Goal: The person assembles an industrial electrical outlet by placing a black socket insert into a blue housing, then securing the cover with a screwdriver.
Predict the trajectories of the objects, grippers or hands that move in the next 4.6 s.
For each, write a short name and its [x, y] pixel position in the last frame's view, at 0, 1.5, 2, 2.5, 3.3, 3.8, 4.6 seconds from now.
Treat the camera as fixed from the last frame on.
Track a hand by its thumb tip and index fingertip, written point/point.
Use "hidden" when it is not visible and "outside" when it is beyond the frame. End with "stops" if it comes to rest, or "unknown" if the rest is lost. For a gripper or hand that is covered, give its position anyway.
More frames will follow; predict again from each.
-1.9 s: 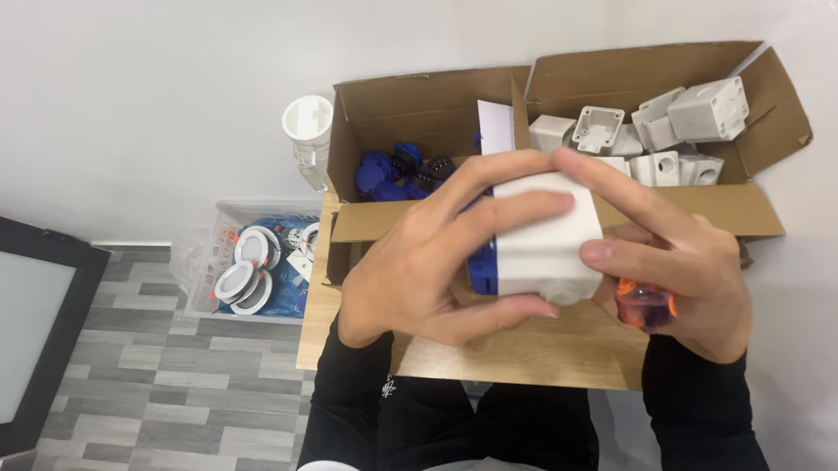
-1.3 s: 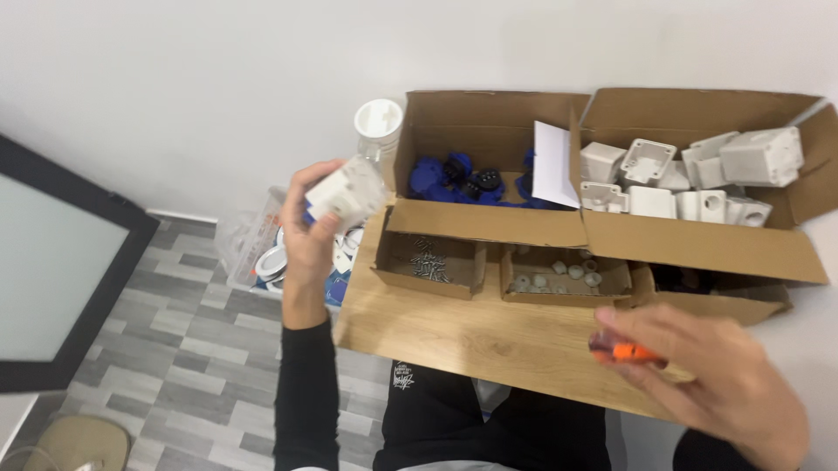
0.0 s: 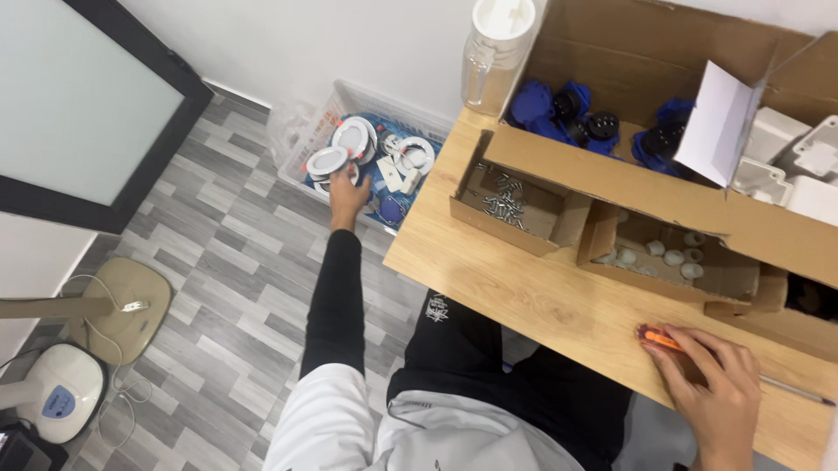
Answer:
assembled white outlet with blue lid: [354, 177] [369, 206] stops
blue socket cover with black insert: hidden hidden hidden hidden [623, 150] [578, 341] [586, 342]
right hand: [654, 342]/[670, 331] [651, 359]/[670, 338] [655, 358]/[678, 337] [654, 358]/[676, 337] [818, 347]/[829, 330] [792, 284]/[798, 271] [788, 297]/[814, 298]

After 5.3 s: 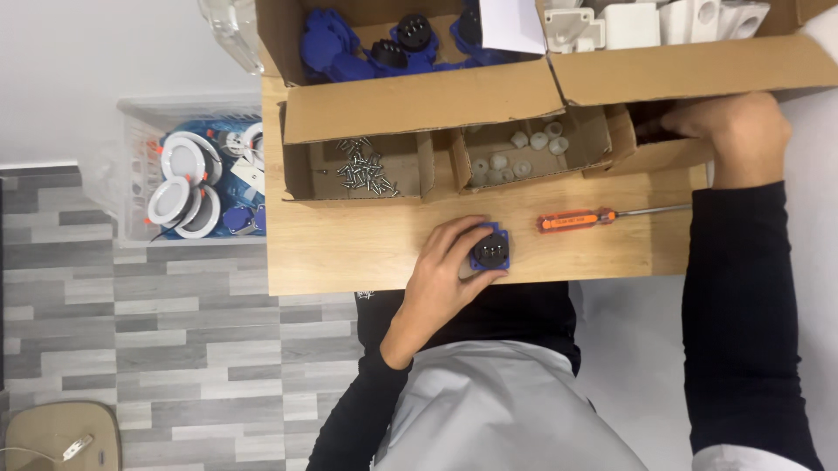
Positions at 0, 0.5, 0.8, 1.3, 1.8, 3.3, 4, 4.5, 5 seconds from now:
blue socket cover with black insert: [490, 250] [493, 249] [498, 250] [500, 245] [503, 238] stops
black gasket: hidden hidden hidden [655, 213] [548, 259] [506, 231] stops
left hand: [507, 272]/[489, 230] [507, 273]/[485, 221] [511, 274]/[490, 223] [515, 271]/[484, 216] [511, 273]/[478, 214] [502, 239]/[506, 242] [497, 240]/[502, 247] [495, 244]/[500, 249] [489, 243]/[493, 252]
right hand: [658, 124]/[706, 112] [671, 112]/[672, 110] [737, 111]/[725, 110] [687, 202]/[723, 201] [574, 251]/[573, 238] [517, 237]/[521, 242] [517, 242]/[519, 248] [518, 245]/[520, 251] [526, 246]/[522, 258]

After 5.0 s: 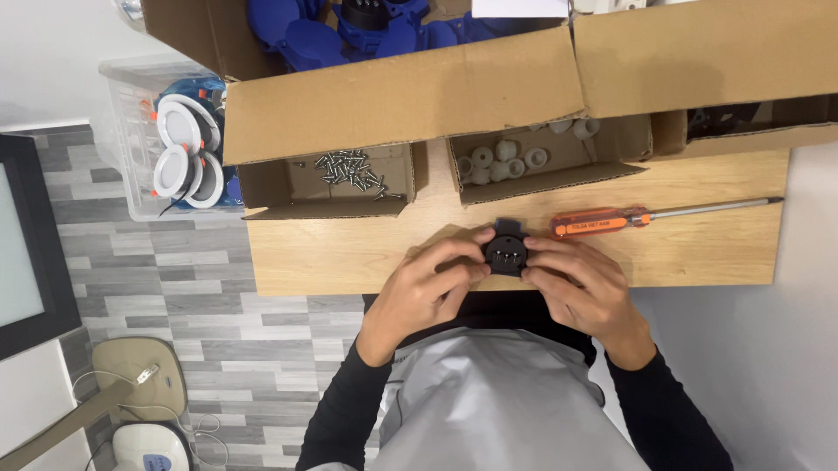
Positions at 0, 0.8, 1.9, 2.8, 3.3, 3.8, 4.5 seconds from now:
blue socket cover with black insert: [505, 251] [500, 256] [506, 270] [503, 279] [475, 260] [466, 253] [462, 239]
black gasket: [505, 255] [500, 258] [505, 271] [504, 280] [477, 260] [467, 252] [462, 239]
white outlet housing: hidden hidden hidden outside outside outside [510, 301]
left hand: [484, 264]/[488, 276] [505, 281]/[506, 224] [513, 279]/[521, 257] [486, 277]/[481, 274] [463, 271]/[449, 271] [453, 268]/[440, 260] [455, 253]/[449, 215]
right hand: [530, 266]/[525, 278] [526, 268]/[517, 281] [529, 263]/[524, 259] [539, 274]/[543, 268] outside outside [482, 323]/[537, 296]

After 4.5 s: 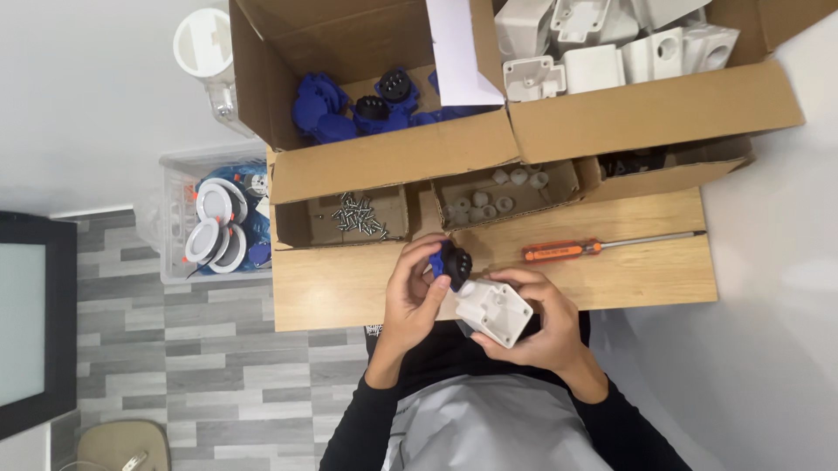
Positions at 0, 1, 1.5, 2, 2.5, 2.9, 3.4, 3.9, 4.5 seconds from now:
blue socket cover with black insert: [452, 263] [470, 300] [490, 300] [491, 297] [490, 300] [489, 298] [485, 296] [480, 286] [480, 286]
white outlet housing: [495, 311] [499, 294] [502, 297] [500, 298] [492, 301] [488, 302] [484, 303] [474, 295] [477, 291]
left hand: [447, 276]/[440, 244] [494, 323]/[466, 283] [504, 325]/[490, 288] [507, 326]/[493, 284] [510, 317]/[496, 286] [505, 319]/[494, 289] [481, 304]/[492, 287] [501, 327]/[478, 282] [492, 304]/[490, 287]
right hand: [473, 334]/[516, 305] [469, 319]/[514, 301] [476, 327]/[512, 302] [475, 322]/[512, 301] [477, 309]/[512, 301] [491, 324]/[520, 302] [472, 205]/[473, 191] [491, 185]/[506, 174] [490, 189]/[496, 187]

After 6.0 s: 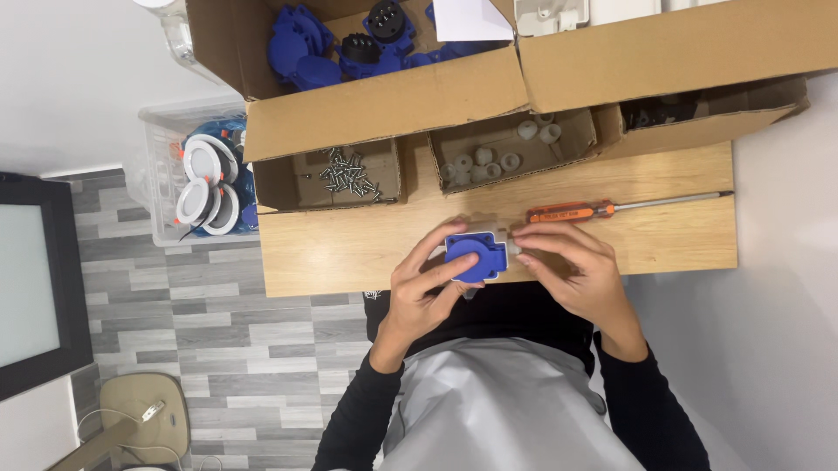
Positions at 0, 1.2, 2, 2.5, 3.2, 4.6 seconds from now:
blue socket cover with black insert: [474, 256] [501, 293] [474, 248] stops
white outlet housing: [471, 260] [493, 257] [472, 249] stops
left hand: [483, 280]/[478, 257] [496, 294]/[511, 311] [599, 353]/[601, 330] [591, 358]/[612, 343] [616, 387]/[628, 382] [543, 448]/[549, 428]
right hand: [519, 253]/[513, 240] [538, 241]/[524, 260] outside/[826, 153] outside/[805, 157] outside [543, 241]/[555, 200]

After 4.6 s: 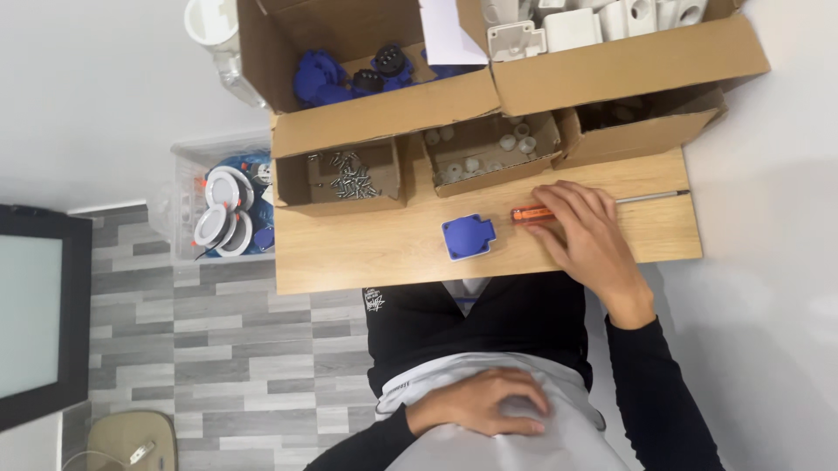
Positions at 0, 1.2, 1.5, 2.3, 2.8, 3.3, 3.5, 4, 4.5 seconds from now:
orange-handled screwdriver: [579, 207] [514, 177] [403, 148] [411, 146] [450, 177] [593, 239] [603, 277] [632, 289] [627, 303]
small metal screw: hidden hidden hidden hidden [353, 182] [387, 245] [394, 279] [426, 279] [480, 338]
left hand: [539, 430]/[545, 415] [451, 331]/[456, 300] [470, 285]/[477, 271] [479, 273]/[473, 268] [474, 319]/[472, 291] [376, 266]/[371, 243] [415, 263]/[404, 233] [441, 267]/[443, 255] [486, 286]/[481, 254]
right hand: [528, 232]/[536, 195] [563, 188]/[574, 168] [430, 162]/[443, 143] [423, 152]/[446, 130] [472, 179]/[508, 156] [685, 254]/[741, 233] [697, 297]/[763, 273] [722, 306]/[794, 285] [697, 298]/[781, 247]

